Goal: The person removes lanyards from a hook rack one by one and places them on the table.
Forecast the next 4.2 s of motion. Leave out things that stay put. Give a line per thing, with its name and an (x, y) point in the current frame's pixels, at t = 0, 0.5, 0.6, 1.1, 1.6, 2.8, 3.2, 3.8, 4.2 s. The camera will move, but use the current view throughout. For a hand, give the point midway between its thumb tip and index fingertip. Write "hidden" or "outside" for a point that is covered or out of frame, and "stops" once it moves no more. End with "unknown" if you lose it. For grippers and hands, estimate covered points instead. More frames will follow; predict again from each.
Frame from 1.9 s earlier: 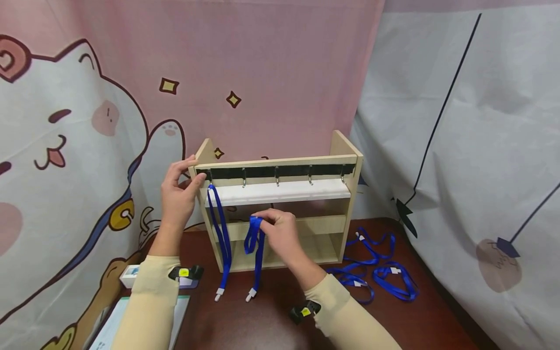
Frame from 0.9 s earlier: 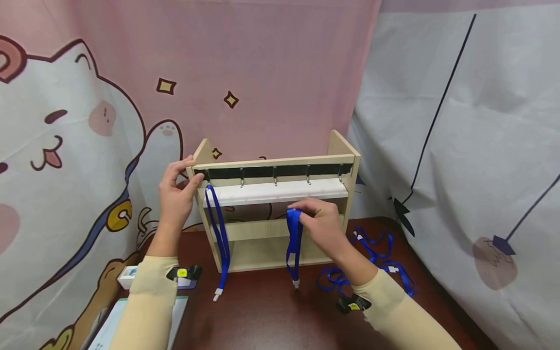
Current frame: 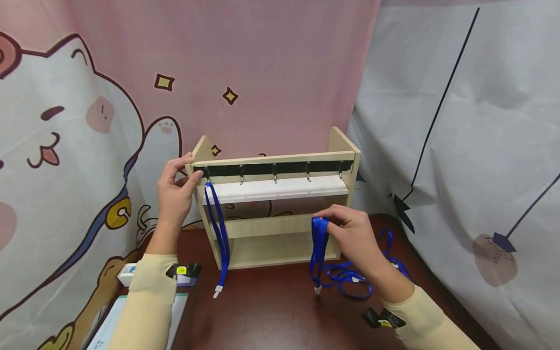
blue lanyard with white clip: (318, 249) (324, 259) (322, 262) (320, 279) (319, 288) (310, 303) (308, 309) stops
right hand: (323, 219) (331, 227) (328, 229) (315, 245) (318, 258) (312, 282) (306, 287) (302, 282) (281, 261)

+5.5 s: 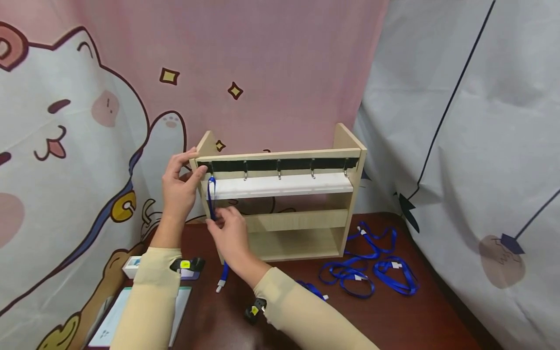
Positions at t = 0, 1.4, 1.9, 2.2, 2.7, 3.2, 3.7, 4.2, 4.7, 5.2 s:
blue lanyard with white clip: (213, 209) (218, 236) (220, 234) (233, 229) (259, 230) (274, 240) (273, 254) (272, 270) (269, 286) (270, 293)
right hand: (215, 216) (220, 210) (225, 204) (236, 199) (258, 203) (273, 213) (274, 227) (276, 242) (279, 253) (274, 265)

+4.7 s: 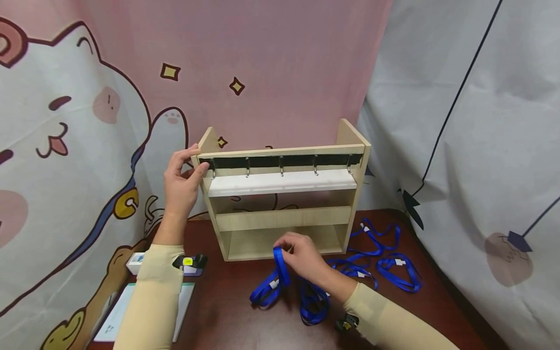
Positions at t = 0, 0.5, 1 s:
right hand: (281, 250) (276, 263) (274, 266)

